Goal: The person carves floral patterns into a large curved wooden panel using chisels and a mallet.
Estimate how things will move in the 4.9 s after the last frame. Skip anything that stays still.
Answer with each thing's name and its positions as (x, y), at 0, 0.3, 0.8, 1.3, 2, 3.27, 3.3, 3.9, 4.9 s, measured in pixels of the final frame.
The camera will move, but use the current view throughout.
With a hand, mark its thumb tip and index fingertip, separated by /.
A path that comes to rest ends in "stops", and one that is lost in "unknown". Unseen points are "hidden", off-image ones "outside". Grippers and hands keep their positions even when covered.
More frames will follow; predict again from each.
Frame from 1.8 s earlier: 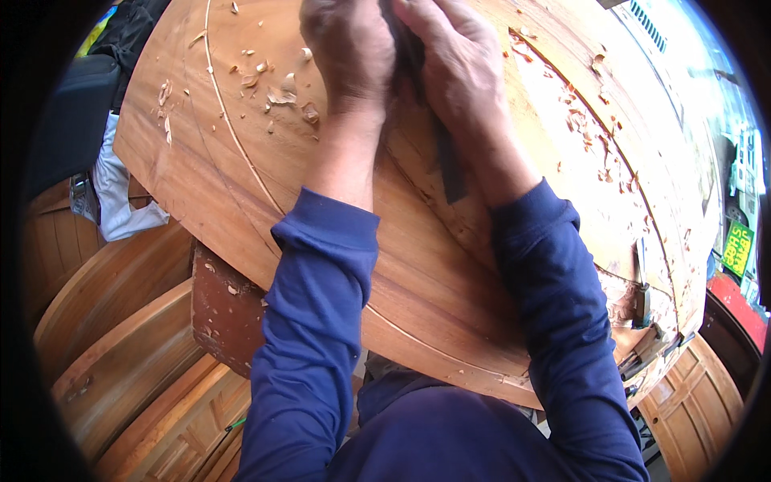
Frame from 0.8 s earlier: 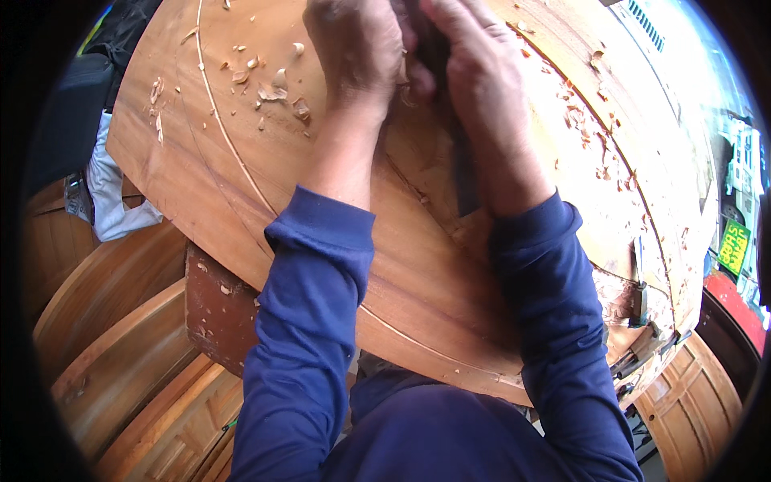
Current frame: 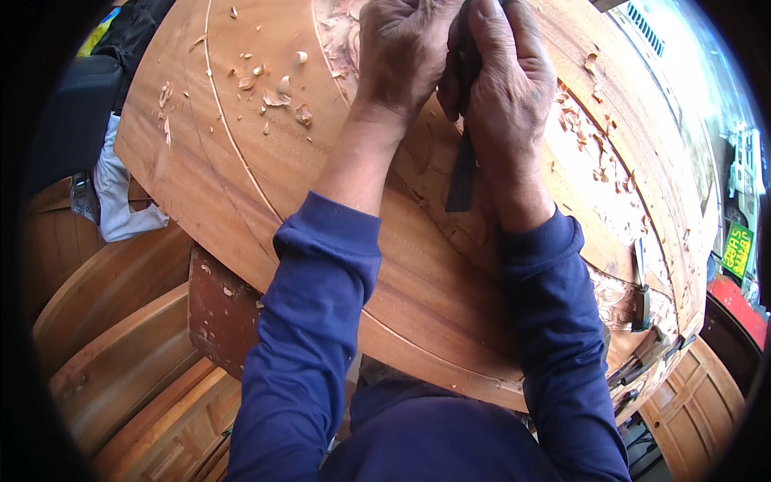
flat chisel with dark wooden handle and taped end: (466, 92) (465, 94) (452, 92) (481, 98) (571, 115) (475, 328) (473, 327) (451, 341) (446, 336)
left hand: outside outside outside outside outside (512, 339)/(482, 326) (510, 339)/(480, 328) (501, 329)/(462, 329) (505, 323)/(459, 319)
right hand: (492, 10)/outside (480, 9)/outside (452, 20)/outside (511, 24)/outside (618, 68)/(640, 39) (466, 367)/(481, 334) (466, 368)/(482, 333) (468, 412)/(487, 373) (453, 367)/(455, 338)

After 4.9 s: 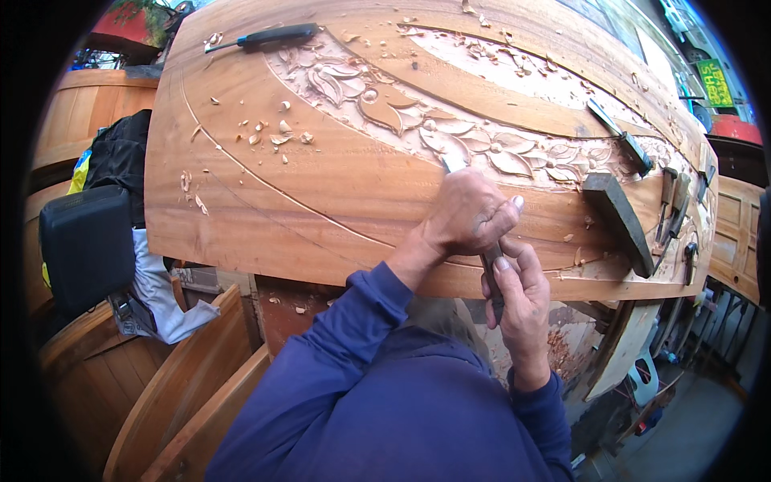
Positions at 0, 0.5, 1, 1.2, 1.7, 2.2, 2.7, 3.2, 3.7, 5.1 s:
flat chisel with dark wooden handle and taped end: (484, 241) (485, 240) (482, 239) (483, 240) (474, 226) (528, 256) (479, 232) (473, 233) (468, 233) (475, 257)
left hand: (519, 203)/(487, 225) (516, 205)/(486, 222) (511, 208)/(486, 229) (513, 207)/(487, 229) (504, 189)/(480, 209) (464, 207)/(478, 176) (513, 229)/(481, 233) (501, 220)/(471, 231) (491, 218)/(465, 227) (512, 257)/(488, 251)
right hand: (502, 261)/(493, 242) (548, 289)/(517, 274) (547, 308)/(519, 296) (557, 310)/(527, 296) (537, 266)/(508, 263) (531, 289)/(541, 259) (491, 269)/(488, 237) (484, 267)/(482, 235) (479, 268)/(477, 232) (547, 294)/(530, 270)

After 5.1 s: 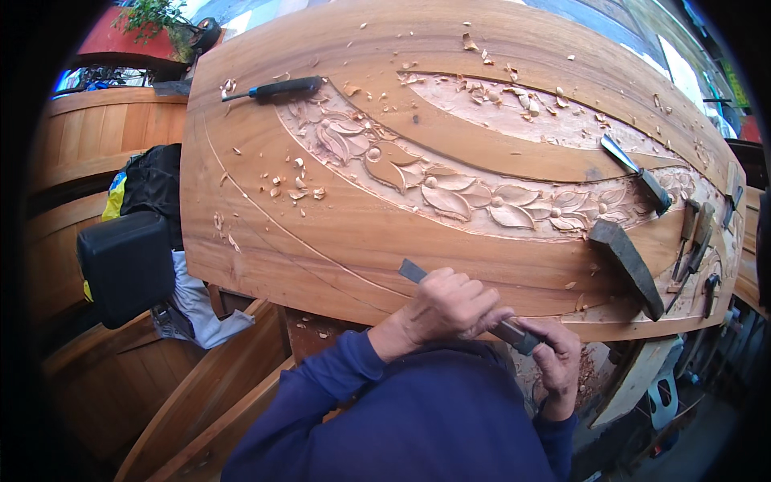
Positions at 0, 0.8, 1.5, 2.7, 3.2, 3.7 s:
flat chisel with dark wooden handle and taped end: (470, 308) (476, 282) (538, 275) (443, 121) (443, 123) (451, 126)
left hand: (505, 310)/(484, 303) (506, 298)/(499, 269) (559, 293)/(561, 269) (428, 40)/(443, 23) (435, 41)/(443, 44) (405, 38)/(423, 38)
right hand: (530, 350)/(523, 321) (515, 314)/(519, 285) (568, 271)/(565, 240) (453, 64)/(463, 37) (450, 68)/(451, 40) (449, 72)/(445, 49)

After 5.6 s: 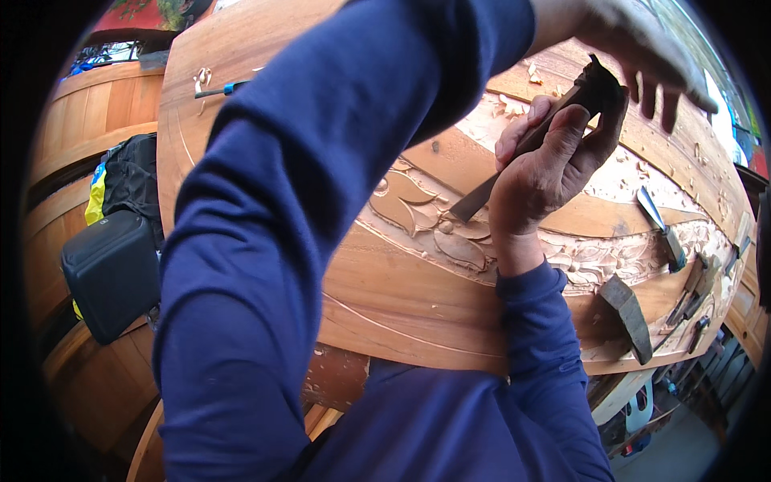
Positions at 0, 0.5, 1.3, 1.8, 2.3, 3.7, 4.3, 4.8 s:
flat chisel with dark wooden handle and taped end: (525, 147) (519, 149) (493, 155) (435, 146) (512, 134) (591, 190) (589, 203) (550, 289)
right hand: (585, 109)/(620, 90) (570, 108)/(614, 86) (542, 110)/(601, 67) (471, 83)/(498, 18) (547, 72)/(557, 39) (641, 179)/(647, 137) (639, 197)/(643, 132) (600, 372)/(593, 298)

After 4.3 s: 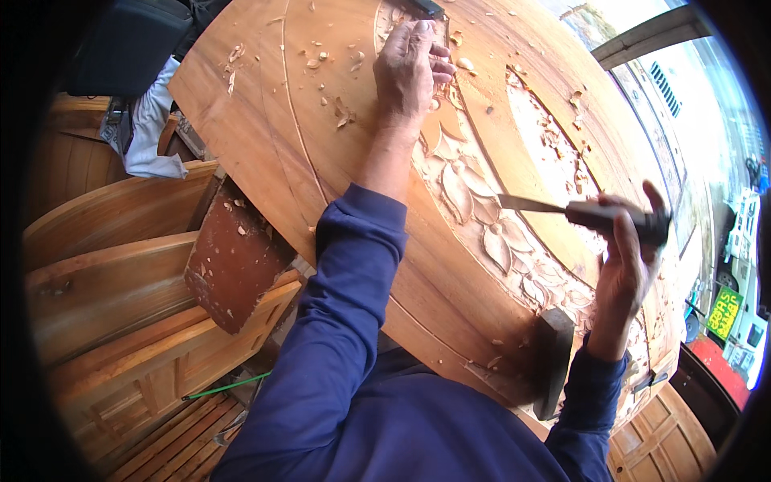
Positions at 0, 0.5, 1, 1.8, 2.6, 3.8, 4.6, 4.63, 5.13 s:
flat chisel with dark wooden handle and taped end: (578, 213) (512, 273) (494, 266) (489, 262) (494, 243) (490, 259) (492, 254) (491, 253) (500, 236)
left hand: (427, 25)/(439, 29) (557, 284)/(543, 272) (536, 282)/(504, 269) (535, 256)/(501, 256) (537, 238)/(504, 241) (530, 242)/(498, 246) (531, 243)/(506, 249) (532, 241)/(506, 248) (536, 223)/(509, 233)
right hand: (621, 217)/(637, 187) (536, 368)/(540, 309) (490, 308)/(500, 271) (486, 303)/(500, 266) (486, 285)/(499, 248) (489, 302)/(500, 263) (492, 300)/(501, 264) (492, 299)/(501, 262) (507, 281)/(507, 249)

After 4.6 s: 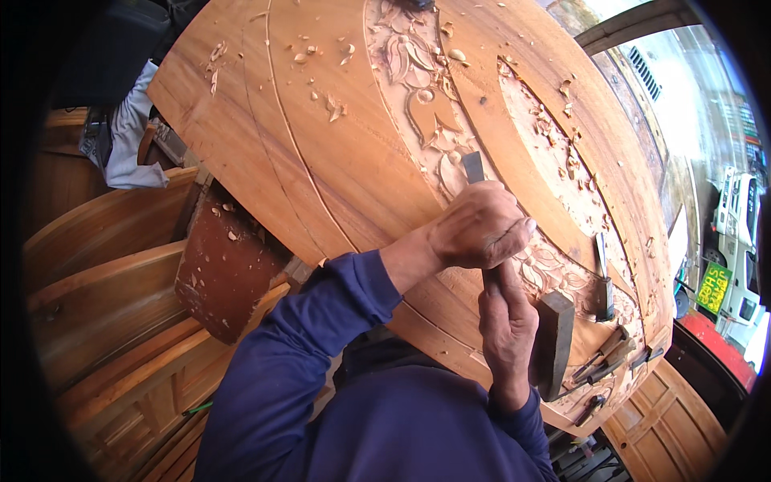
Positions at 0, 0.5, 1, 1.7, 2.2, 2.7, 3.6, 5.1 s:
flat chisel with dark wooden handle and taped end: (489, 242) (497, 224) (511, 230) (520, 212) (525, 225) (521, 220) (468, 286) (518, 281)
left hand: (530, 229)/(504, 237) (533, 210)/(506, 221) (544, 216)/(523, 219) (550, 202)/(534, 207) (553, 241)/(542, 222) (554, 231)/(541, 217) (516, 309)/(489, 296) (557, 291)/(534, 281)
right hand: (492, 287)/(498, 250) (507, 269)/(504, 237) (529, 265)/(525, 236) (550, 251)/(536, 223) (543, 267)/(534, 245) (543, 260)/(536, 238) (474, 343)/(467, 332) (553, 335)/(558, 292)

